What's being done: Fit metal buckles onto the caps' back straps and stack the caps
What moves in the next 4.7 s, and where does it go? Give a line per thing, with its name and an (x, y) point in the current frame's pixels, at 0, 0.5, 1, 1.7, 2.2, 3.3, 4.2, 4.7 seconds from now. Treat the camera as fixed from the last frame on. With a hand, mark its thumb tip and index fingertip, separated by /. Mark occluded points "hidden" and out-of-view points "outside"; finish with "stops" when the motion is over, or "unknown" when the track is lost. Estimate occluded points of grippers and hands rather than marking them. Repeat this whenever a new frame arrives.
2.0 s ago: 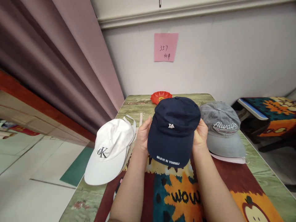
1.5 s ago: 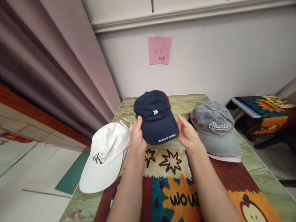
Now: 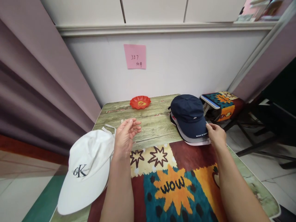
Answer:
white CK logo cap: (87, 169) (87, 169) (87, 169) (78, 172) (95, 165) (160, 184) (153, 163) (154, 160)
left hand: (134, 119)/(135, 120) (136, 119)/(136, 120) (136, 119)/(137, 120) (108, 153)/(104, 150) (75, 151)/(80, 150) (117, 156)/(135, 153) (122, 143)/(124, 142) (144, 155)/(143, 154)
right hand: (206, 125)/(207, 125) (188, 118)/(209, 111) (184, 125)/(202, 116) (186, 127)/(204, 119) (182, 143)/(186, 131) (177, 135)/(157, 138) (175, 137)/(169, 128) (164, 159)/(159, 151)

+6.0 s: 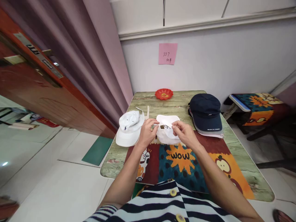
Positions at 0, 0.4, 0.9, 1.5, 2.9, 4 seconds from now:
left hand: (157, 126)/(160, 124) (163, 130)/(162, 125) (161, 130)/(163, 127) (162, 128)/(161, 125) stops
right hand: (172, 127)/(172, 129) (174, 125)/(174, 126) (169, 126)/(169, 129) (166, 128)/(166, 131) stops

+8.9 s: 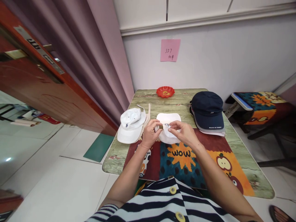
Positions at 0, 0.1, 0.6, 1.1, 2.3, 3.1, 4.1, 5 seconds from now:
right hand: (169, 129)/(169, 126) (172, 130)/(171, 129) (169, 129)/(170, 133) (170, 130)/(170, 131) (181, 126)/(179, 128) (168, 129)/(167, 131) (167, 124)/(167, 128) (168, 124)/(169, 129)

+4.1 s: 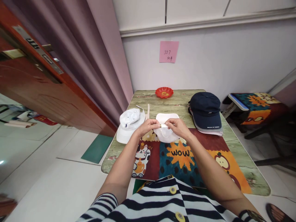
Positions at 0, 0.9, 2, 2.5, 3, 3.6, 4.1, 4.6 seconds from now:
white CK logo cap: (167, 128) (167, 128) (168, 129) (170, 125) (166, 134) (168, 134) (171, 134) (167, 121)
left hand: (161, 126)/(160, 129) (162, 127)/(160, 129) (152, 122)/(155, 121) (156, 122)/(157, 118) (147, 120)/(163, 120) (150, 120)/(163, 118) (153, 119)/(166, 119) (146, 118)/(156, 114)
right hand: (166, 124)/(167, 128) (167, 124)/(168, 129) (188, 122)/(182, 120) (183, 125)/(180, 121) (179, 122)/(176, 120) (186, 120)/(180, 117) (186, 121)/(178, 119) (182, 129)/(181, 123)

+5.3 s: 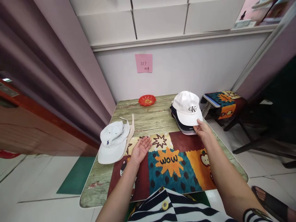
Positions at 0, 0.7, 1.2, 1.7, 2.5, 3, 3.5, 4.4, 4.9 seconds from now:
white cap with small dark emblem: (113, 141) (113, 141) (113, 141) (118, 141) (118, 141) (118, 140) (155, 144) (153, 141) (152, 147)
left hand: (141, 139)/(146, 137) (143, 140)/(146, 138) (145, 142)/(146, 142) (113, 135)/(113, 135) (111, 130)/(112, 131) (111, 129)/(113, 128) (130, 129)/(142, 135) (145, 143)/(147, 140) (151, 147)/(151, 140)
right hand: (196, 120)/(197, 118) (187, 117)/(201, 113) (184, 123)/(198, 115) (171, 134)/(174, 124) (169, 135)/(171, 130) (152, 134)/(149, 134) (162, 126)/(152, 131) (167, 140)/(163, 140) (162, 152)/(161, 152)

